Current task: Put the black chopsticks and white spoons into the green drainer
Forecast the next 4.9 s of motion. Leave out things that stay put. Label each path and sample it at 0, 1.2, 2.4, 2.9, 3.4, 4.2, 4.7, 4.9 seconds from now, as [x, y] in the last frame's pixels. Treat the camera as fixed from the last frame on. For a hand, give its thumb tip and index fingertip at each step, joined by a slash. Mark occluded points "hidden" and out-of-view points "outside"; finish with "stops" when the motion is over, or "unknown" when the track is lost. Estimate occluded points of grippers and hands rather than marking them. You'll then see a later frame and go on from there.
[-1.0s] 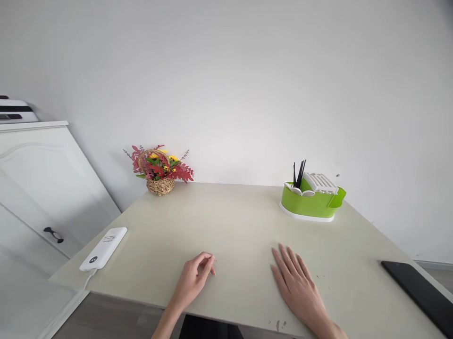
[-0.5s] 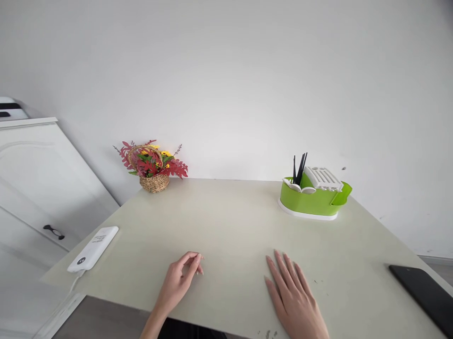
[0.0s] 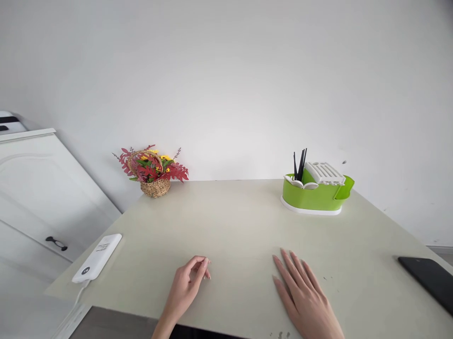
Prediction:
green drainer with white rack: [316, 190] [318, 195] [258, 219] [247, 223] stops
bunch of black chopsticks: [300, 167] [298, 171] [238, 195] [226, 201] [227, 201] [229, 195] [179, 191] [161, 234]
bunch of white spoons: [299, 184] [300, 189] [239, 217] [223, 221] [219, 222] stops
left hand: [209, 262]/[211, 269] [202, 257]/[207, 269] [206, 271]/[209, 282] [208, 270]/[211, 279] [195, 254]/[200, 260] [238, 180]/[238, 191] [161, 177]/[157, 178] [167, 195]/[165, 203]
right hand: [276, 285]/[275, 256] [324, 218]/[337, 201] [270, 247]/[272, 227] [263, 256]/[261, 234] [277, 270]/[280, 241] [278, 269]/[281, 245] [279, 273]/[282, 249] [278, 276]/[282, 250]

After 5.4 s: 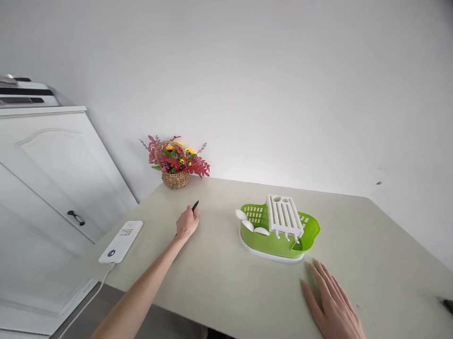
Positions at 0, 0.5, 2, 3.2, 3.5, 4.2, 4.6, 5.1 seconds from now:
bunch of black chopsticks: [191, 211] [177, 238] [187, 239] stops
bunch of white spoons: [249, 224] [249, 224] [259, 210] [217, 198] [205, 228] [206, 240] stops
left hand: [196, 211]/[196, 212] [198, 214]/[198, 212] [266, 202]/[261, 202] [225, 174]/[217, 180] [223, 206]/[214, 212] [221, 218]/[216, 223] [221, 216]/[216, 220] [309, 222]/[299, 202]

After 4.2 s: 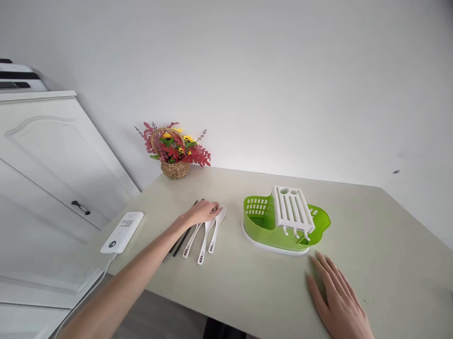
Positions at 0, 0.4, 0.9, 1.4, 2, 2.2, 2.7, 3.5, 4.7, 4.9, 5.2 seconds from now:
green drainer with white rack: [285, 222] [285, 222] [285, 222] [258, 193] [215, 182] stops
bunch of black chopsticks: [179, 241] [179, 241] [179, 241] [179, 241] [179, 241] [179, 241] [179, 241] [179, 241] [179, 241] [179, 241] [184, 233]
left hand: [222, 209]/[216, 215] [221, 208]/[216, 211] [320, 220]/[309, 196] [270, 186]/[272, 174] [217, 172]/[218, 162] [221, 187]/[221, 176] [246, 266]/[240, 286] [248, 267]/[241, 285] [174, 259]/[162, 248] [176, 258]/[160, 245] [175, 248]/[168, 239]
right hand: [312, 281]/[315, 256] [312, 281]/[314, 257] [312, 281]/[314, 257] [310, 281]/[313, 256] [307, 281]/[311, 256] [307, 281]/[311, 256] [308, 282]/[309, 257] [307, 283]/[308, 257] [310, 287]/[313, 258] [307, 291]/[311, 260] [307, 292]/[312, 259]

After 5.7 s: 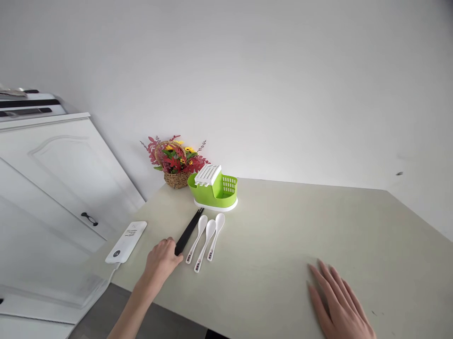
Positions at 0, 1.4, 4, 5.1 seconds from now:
bunch of black chopsticks: [186, 235] [188, 226] [265, 286] [270, 269]
left hand: [176, 253]/[174, 252] [173, 248]/[175, 239] unknown
right hand: [310, 302]/[314, 268] [312, 289]/[313, 264] [255, 234]/[267, 260] [269, 233]/[272, 234]

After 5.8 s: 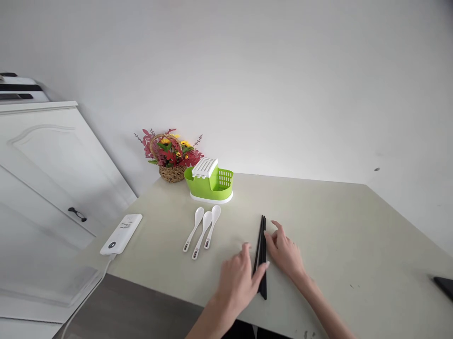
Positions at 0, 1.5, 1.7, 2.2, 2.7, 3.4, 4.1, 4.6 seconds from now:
green drainer with white rack: [210, 183] [210, 183] [210, 183] [210, 183] [210, 183] [214, 184] [263, 185] [280, 193]
bunch of white spoons: [202, 230] [235, 220] [282, 230] [301, 236] [297, 235] [291, 252] stops
left hand: [261, 261]/[250, 248] [227, 236]/[232, 228] [272, 246]/[276, 237] [295, 274]/[303, 256] [308, 268]/[303, 256] [216, 176]/[210, 164] [282, 178]/[276, 167] [280, 202]/[279, 190]
right hand: [268, 235]/[272, 224] [293, 253]/[287, 245] [308, 241]/[304, 227] [300, 225]/[298, 218] [295, 226]/[292, 226] [290, 225]/[287, 226] [301, 217]/[297, 218] [308, 223]/[304, 223]

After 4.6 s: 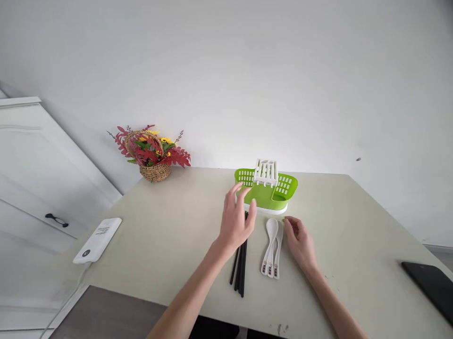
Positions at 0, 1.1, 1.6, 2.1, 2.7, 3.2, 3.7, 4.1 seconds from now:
bunch of black chopsticks: [241, 258] [230, 245] [232, 252] [228, 258] stops
pair of black chopsticks: hidden hidden hidden [220, 231] [207, 234] [216, 250] [213, 250] [208, 249]
left hand: [255, 204]/[254, 191] [226, 256]/[223, 254] [224, 252]/[223, 258] [213, 249]/[215, 259] [201, 255]/[204, 269] [210, 264]/[214, 278] [208, 260]/[214, 272] [206, 258]/[219, 265]
right hand: [286, 221]/[284, 220] [299, 260]/[309, 250] [302, 263]/[310, 251] [304, 264]/[314, 251] [254, 261]/[252, 245] [206, 237]/[214, 243] [194, 235]/[218, 250] [188, 228]/[212, 245]

